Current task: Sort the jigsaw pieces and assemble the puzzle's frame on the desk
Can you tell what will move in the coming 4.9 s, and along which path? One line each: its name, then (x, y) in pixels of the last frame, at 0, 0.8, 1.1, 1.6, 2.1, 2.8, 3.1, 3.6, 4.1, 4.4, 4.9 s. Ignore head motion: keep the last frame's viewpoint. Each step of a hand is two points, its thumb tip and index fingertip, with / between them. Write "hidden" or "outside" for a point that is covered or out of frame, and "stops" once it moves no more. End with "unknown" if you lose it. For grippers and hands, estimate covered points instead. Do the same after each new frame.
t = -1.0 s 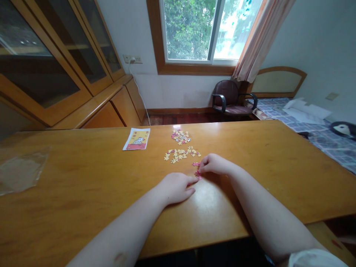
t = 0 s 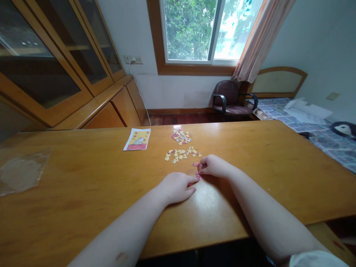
pink jigsaw piece: (198, 171) (204, 163) (204, 164) (204, 163) (201, 164) stops
pink jigsaw piece: hidden (199, 164) (199, 164) (199, 164) (199, 164) (199, 164) (190, 178) stops
left hand: (195, 189)/(201, 181) (190, 180)/(192, 173) (188, 186)/(187, 171) (186, 188)/(183, 173) (185, 187)/(183, 174) (185, 184)/(182, 174) (184, 182)/(182, 173) (184, 182)/(181, 174) (185, 183)/(182, 173) (186, 182)/(183, 173) (193, 182)/(190, 180)
right hand: (201, 174)/(201, 173) (207, 159)/(205, 159) (206, 164)/(205, 163) (207, 164)/(206, 163) (207, 165)/(207, 164) (201, 165)/(201, 164) (195, 178)/(192, 178) (194, 181)/(192, 181) (200, 178)/(196, 173) (201, 180)/(198, 178) (200, 161)/(203, 164)

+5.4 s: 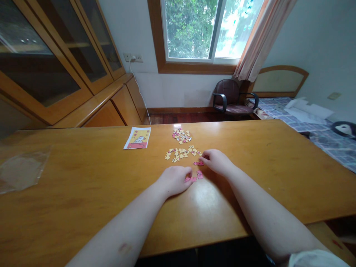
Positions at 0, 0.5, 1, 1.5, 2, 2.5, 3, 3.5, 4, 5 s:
pink jigsaw piece: (201, 163) (200, 163) (201, 164) (200, 164) (196, 166) (190, 166) (190, 168) (192, 169) (194, 176) (195, 178)
left hand: (193, 179)/(190, 179) (192, 178)/(189, 178) (189, 178)/(187, 177) (189, 178)/(186, 177) (188, 174)/(188, 172) (189, 165)/(187, 169) (190, 166)/(188, 170) (192, 168)/(190, 171) (192, 177)/(189, 174) (194, 179)/(189, 179)
right hand: (201, 159)/(203, 162) (203, 163)/(202, 162) (203, 166)/(203, 165) (203, 167)/(203, 165) (199, 167)/(199, 167) (193, 165)/(194, 164) (195, 172)/(195, 164) (196, 171)/(195, 168) (199, 177)/(199, 174) (200, 180)/(198, 176)

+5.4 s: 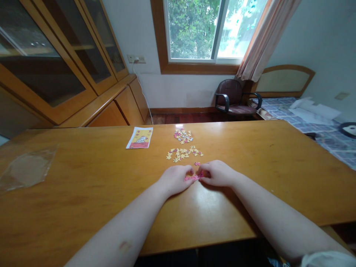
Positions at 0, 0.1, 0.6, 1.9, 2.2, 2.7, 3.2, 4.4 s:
left hand: (196, 179)/(193, 176) (196, 179)/(193, 177) (194, 179)/(195, 178) (198, 187)/(202, 176) stops
right hand: (201, 179)/(200, 176) (202, 179)/(200, 176) (202, 180)/(198, 181) (200, 166)/(200, 166) (203, 166)/(203, 167) (201, 169)/(201, 169) stops

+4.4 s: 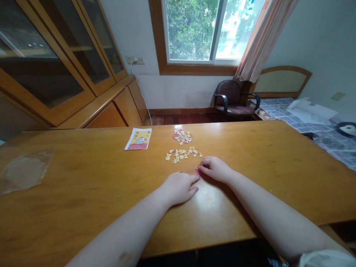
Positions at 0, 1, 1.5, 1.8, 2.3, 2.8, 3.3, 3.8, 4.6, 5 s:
yellow jigsaw piece: (167, 158) (168, 158) (168, 164) (170, 165) (170, 165) (170, 165) (170, 166) (171, 168) (173, 170) (177, 169)
left hand: (197, 188)/(200, 180) (167, 160)/(165, 159) (169, 165)/(167, 163) (170, 166)/(168, 165) (171, 166)/(168, 164) (169, 165)/(168, 164) (170, 167)/(168, 167) (170, 169)/(171, 167) (171, 172)/(172, 170) (178, 166)/(178, 166)

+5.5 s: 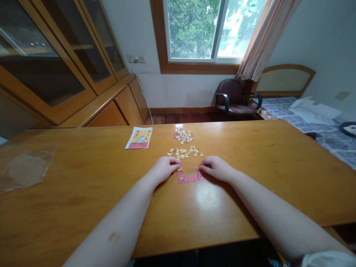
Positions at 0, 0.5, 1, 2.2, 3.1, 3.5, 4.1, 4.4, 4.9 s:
left hand: (180, 167)/(181, 167) (180, 167)/(181, 167) (179, 168)/(179, 166) (182, 186)/(181, 170) (184, 165)/(183, 155) (188, 166)/(187, 153) (192, 172)/(193, 172) (218, 207)/(214, 191) (213, 203)/(210, 180)
right hand: (200, 168)/(201, 170) (200, 168)/(201, 171) (201, 168)/(201, 171) (201, 167)/(202, 170) (189, 167)/(186, 152) (193, 156)/(192, 149) (196, 160)/(195, 158) (194, 163)/(193, 160) (198, 163)/(199, 161)

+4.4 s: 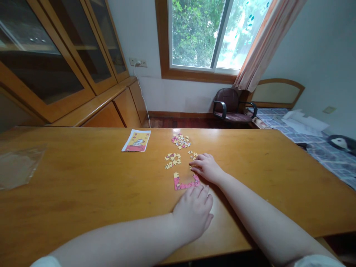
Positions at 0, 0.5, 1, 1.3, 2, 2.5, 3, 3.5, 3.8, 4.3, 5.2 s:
pink assembled puzzle border section: (186, 185) (183, 185) (183, 185) (183, 185) (183, 185) (183, 185) (183, 185) (187, 185) (187, 187) (187, 188) (187, 193)
yellow jigsaw piece: hidden (195, 168) (194, 171) (195, 172) (193, 172) (194, 172) (194, 172) (194, 173) (195, 174) (195, 176) (196, 180)
left hand: (213, 215)/(210, 198) (209, 211)/(207, 187) (209, 211)/(205, 188) (209, 211)/(205, 188) (209, 211)/(205, 188) (209, 211)/(205, 188) (208, 209)/(206, 189) (173, 170)/(174, 172) (173, 170)/(175, 173) (172, 170)/(173, 173) (164, 157)/(167, 157)
right hand: (191, 169)/(190, 165) (195, 169)/(196, 166) (196, 168)/(197, 171) (196, 170)/(196, 172) (195, 172)/(194, 172) (196, 172)/(195, 173) (196, 172)/(196, 172) (200, 170)/(194, 171) stops

